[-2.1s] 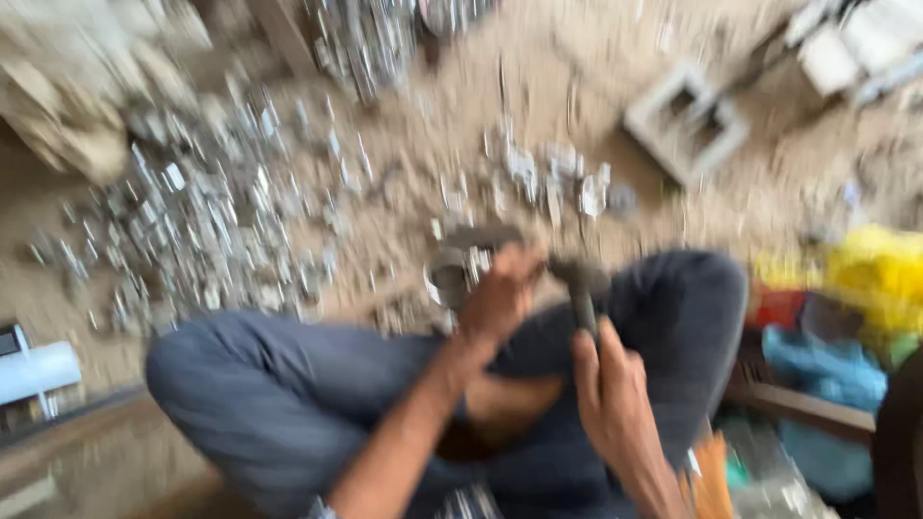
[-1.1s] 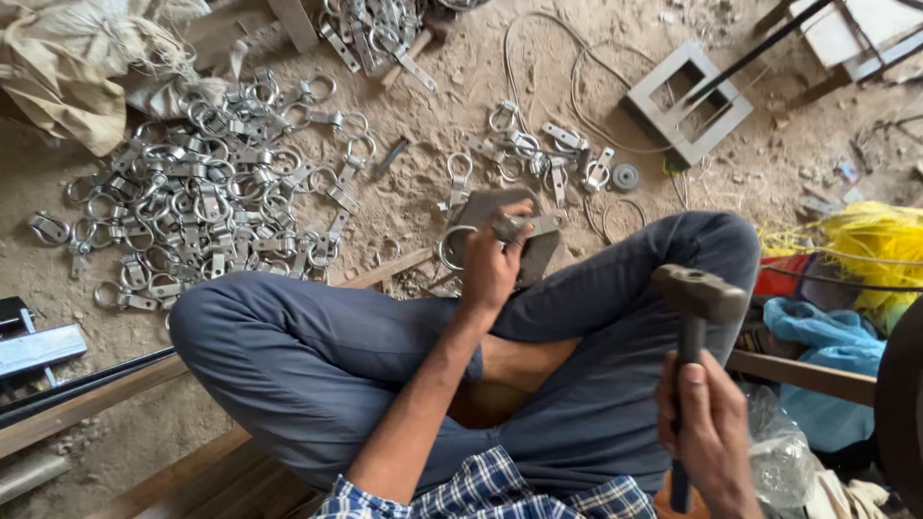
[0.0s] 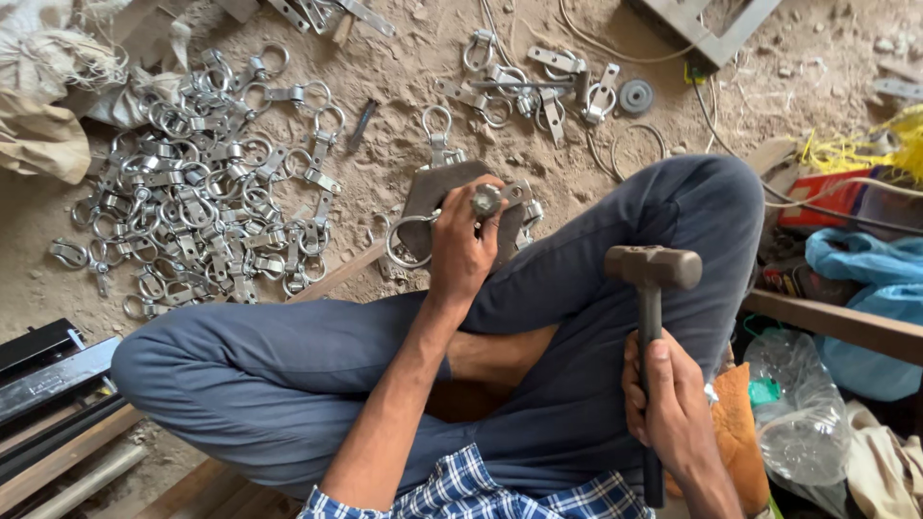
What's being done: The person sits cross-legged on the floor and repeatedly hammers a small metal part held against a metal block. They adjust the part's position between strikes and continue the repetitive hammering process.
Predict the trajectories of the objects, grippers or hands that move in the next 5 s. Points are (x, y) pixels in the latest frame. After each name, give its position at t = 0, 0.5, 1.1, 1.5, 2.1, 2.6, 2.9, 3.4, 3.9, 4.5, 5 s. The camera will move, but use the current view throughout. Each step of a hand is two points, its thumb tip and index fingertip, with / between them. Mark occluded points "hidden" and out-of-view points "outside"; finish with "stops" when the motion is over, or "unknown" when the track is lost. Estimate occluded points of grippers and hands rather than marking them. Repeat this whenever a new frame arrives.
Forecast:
hammer with dark handle: (650, 320) (823, 387) (608, 273) (563, 238) (514, 224) (512, 223) (522, 217) (611, 286) (663, 325) (656, 318) (648, 316)
steel punch: (486, 202) (509, 204) (493, 205) (327, 231) (356, 226) (352, 229) (360, 218) (327, 220) (425, 244) (436, 239) (503, 235)
metal ring with strap bracket: (447, 228) (440, 234) (446, 244) (453, 236) (438, 234) (436, 230) (439, 226) (435, 231) (427, 237) stops
hexagonal metal block: (459, 216) (459, 216) (459, 216) (459, 216) (446, 232) stops
left hand: (505, 199)/(500, 185) (511, 214)/(505, 183) (500, 215)/(494, 196) (362, 232)/(361, 221) (402, 232)/(383, 240) (400, 232)/(377, 241) (402, 224)/(381, 232) (345, 220)/(354, 227) (456, 240)/(451, 223) (468, 235)/(462, 220) (502, 241)/(500, 212)
right hand: (659, 335)/(625, 359) (813, 347)/(775, 326) (594, 306)/(576, 317) (526, 268)/(538, 254) (499, 267)/(498, 253) (499, 266)/(496, 241) (506, 264)/(501, 233) (589, 342)/(590, 328) (638, 385)/(630, 367) (636, 373)/(632, 355) (665, 334)/(622, 315)

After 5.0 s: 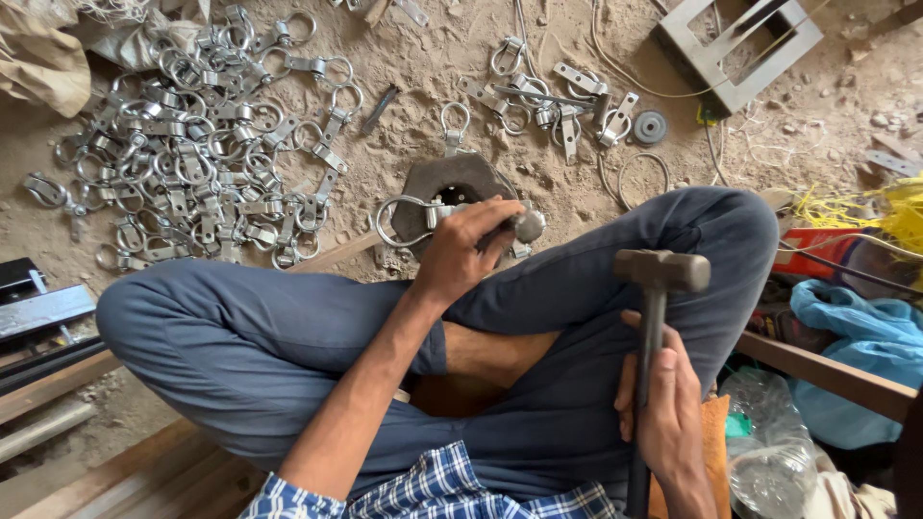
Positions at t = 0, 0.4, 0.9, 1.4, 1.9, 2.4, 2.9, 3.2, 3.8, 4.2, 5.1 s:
hammer with dark handle: (652, 324) (633, 312) (564, 291) (553, 276) (703, 403) (652, 377) (643, 352) (642, 345) (641, 343) (630, 331) (600, 245)
steel punch: (518, 226) (513, 221) (523, 227) (522, 204) (535, 223) (480, 201) (472, 214) (473, 215) (487, 209) (513, 208) (493, 212)
metal ring with strap bracket: (437, 219) (446, 215) (457, 220) (453, 197) (464, 219) (456, 214) (449, 219) (455, 218) (449, 217) (442, 222) (449, 211)
left hand: (516, 232)/(519, 203) (515, 235)/(515, 201) (528, 241)/(529, 210) (528, 234)/(528, 204) (535, 238)/(531, 209) (503, 212)/(498, 198) (498, 217)/(493, 202) (500, 216)/(495, 201) (510, 215)/(509, 197) (517, 222)/(518, 188) (527, 226)/(522, 193)
right hand: (669, 343)/(625, 321) (632, 338)/(613, 314) (562, 307)/(570, 286) (543, 322)/(558, 321) (638, 348)/(647, 336) (655, 402)/(626, 413) (653, 365)/(617, 380) (657, 362)/(620, 379) (653, 361)/(617, 378) (631, 352)/(604, 368) (599, 308)/(596, 316)

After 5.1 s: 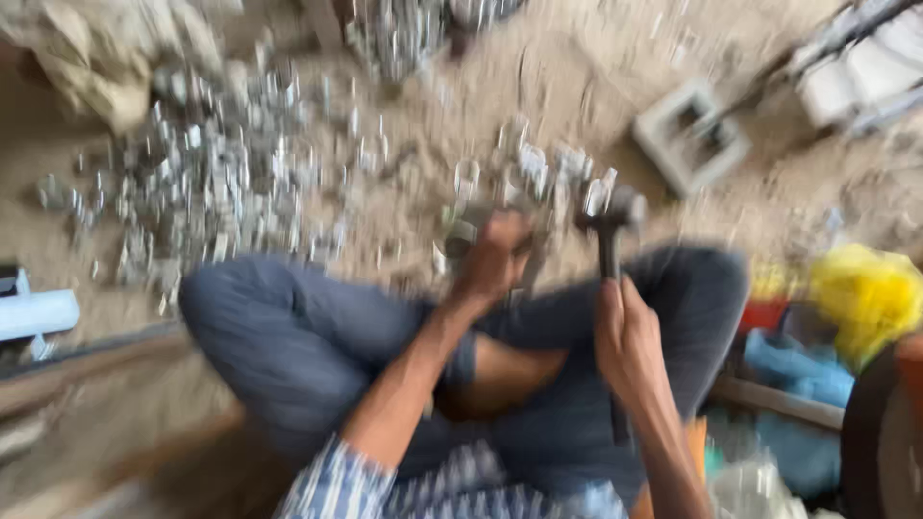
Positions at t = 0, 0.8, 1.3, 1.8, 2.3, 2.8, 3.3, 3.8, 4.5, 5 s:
hammer with dark handle: (610, 267) (676, 347) (672, 347) (666, 345) (832, 385) (659, 351) (659, 340) (655, 335) (610, 266) (646, 352)
steel punch: (519, 239) (513, 233) (515, 228) (535, 228) (543, 238) (522, 215) (515, 213) (524, 220) (552, 239) (507, 218)
metal ring with strap bracket: (476, 239) (498, 234) (504, 233) (485, 241) (477, 251) (483, 246) (496, 235) (484, 236) (486, 247) (488, 246)
left hand: (547, 253)/(545, 226) (536, 237)/(535, 227) (539, 232)/(537, 223) (548, 239)/(539, 220) (546, 253)/(541, 230) (538, 223)/(531, 222) (539, 222)/(535, 212) (542, 232)/(536, 218) (551, 249)/(546, 225) (529, 231)/(525, 223)
right hand: (610, 315)/(604, 326) (688, 360)/(647, 379) (684, 360)/(646, 379) (680, 360)/(642, 382) (686, 325)/(679, 335) (667, 373)/(633, 392) (670, 355)/(634, 374) (670, 352)/(635, 372) (618, 306)/(615, 311) (657, 371)/(621, 391)

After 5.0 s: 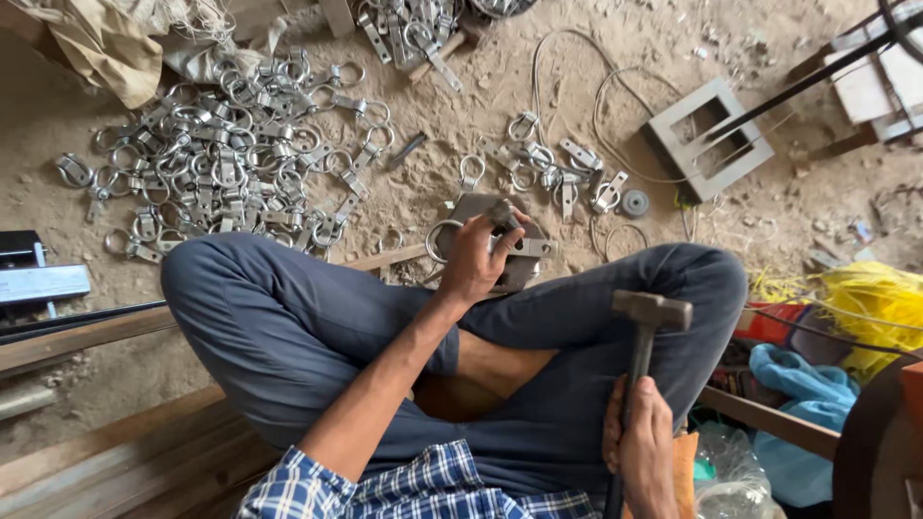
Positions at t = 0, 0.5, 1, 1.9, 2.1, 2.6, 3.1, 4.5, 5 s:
hammer with dark handle: (640, 358) (644, 330) (639, 325) (610, 314) (580, 293) (582, 290) (615, 305) (657, 327) (677, 309)
steel punch: (503, 216) (507, 244) (514, 244) (543, 246) (537, 241) (534, 247) (531, 249) (525, 222) (545, 225)
metal ring with strap bracket: (483, 244) (492, 232) (484, 227) (469, 233) (466, 236) (472, 238) (474, 243) (481, 230) (472, 232)
left hand: (524, 230)/(522, 221) (532, 246)/(526, 233) (537, 246)/(533, 234) (532, 253)/(542, 229) (540, 248)/(541, 231) (532, 255)/(539, 230) (540, 243)/(541, 222) (541, 232)/(535, 215) (546, 242)/(544, 214)
right hand: (649, 378)/(613, 395) (656, 350)/(617, 370) (651, 343)/(613, 367) (602, 336)/(587, 352) (572, 316)/(568, 332) (582, 307)/(584, 328) (605, 333)/(593, 354) (671, 343)/(636, 365) (651, 326)/(640, 338)

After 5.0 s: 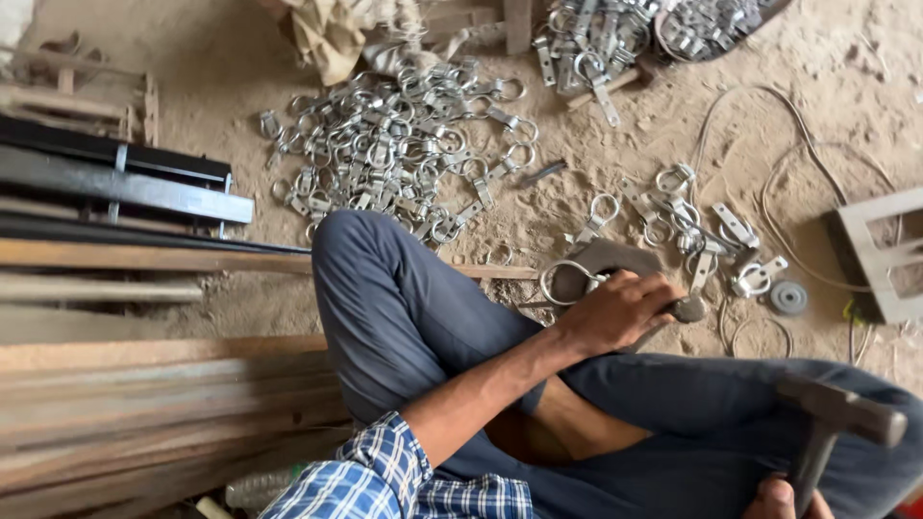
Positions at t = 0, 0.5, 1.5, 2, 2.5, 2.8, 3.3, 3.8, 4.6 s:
hammer with dark handle: (815, 458) (776, 316) (748, 305) (749, 306) (740, 306) (741, 302) (766, 338) (704, 370) (721, 385)
right hand: (773, 465)/(752, 470) (711, 316)/(721, 320) (710, 311)/(716, 331) (712, 309)/(712, 327) (704, 313)/(707, 332) (705, 309)/(702, 328) (764, 365)/(727, 377) (699, 399)/(686, 403) (703, 407)/(696, 413)

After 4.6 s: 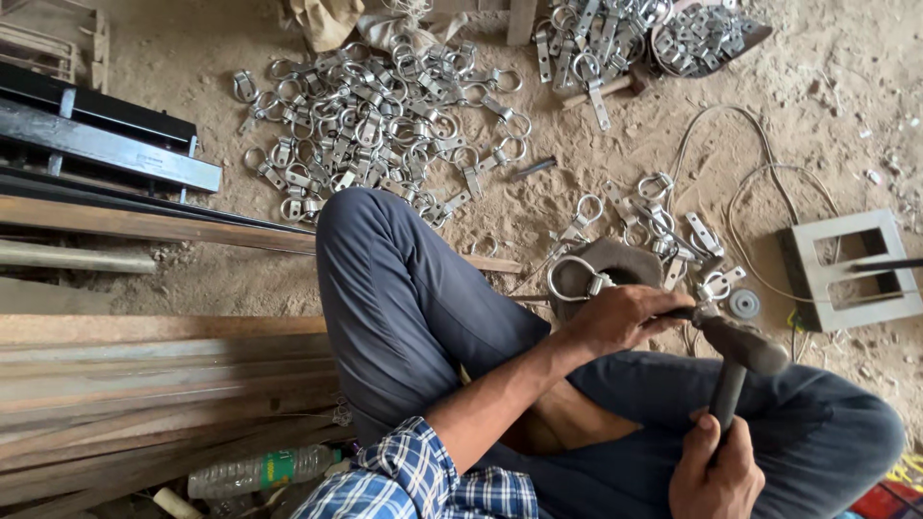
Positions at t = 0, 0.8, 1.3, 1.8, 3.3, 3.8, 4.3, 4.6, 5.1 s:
hammer with dark handle: (725, 394) (730, 395) (731, 396) (731, 398) (830, 425) (814, 495) (819, 477) (816, 477) (772, 449)
steel punch: (679, 313) (689, 315) (690, 316) (691, 316) (687, 314) (655, 280) (654, 290) (666, 292) (682, 303)
metal ring with strap bracket: (598, 285) (603, 285) (602, 285) (603, 286) (615, 289) (634, 293) (636, 283) (629, 283) (614, 284)
left hand: (684, 325)/(693, 302) (688, 326)/(697, 302) (686, 328)/(696, 303) (688, 331)/(696, 303) (686, 325)/(700, 298) (673, 299)/(669, 284) (681, 303)/(676, 291) (689, 305)/(685, 289) (679, 316)/(692, 289)
right hand: (708, 414)/(698, 419) (717, 416)/(703, 423) (715, 414)/(703, 424) (713, 416)/(701, 424) (794, 458)/(757, 462) outside/(751, 506) (824, 510)/(759, 495) (816, 506)/(758, 493) (759, 473)/(720, 480)

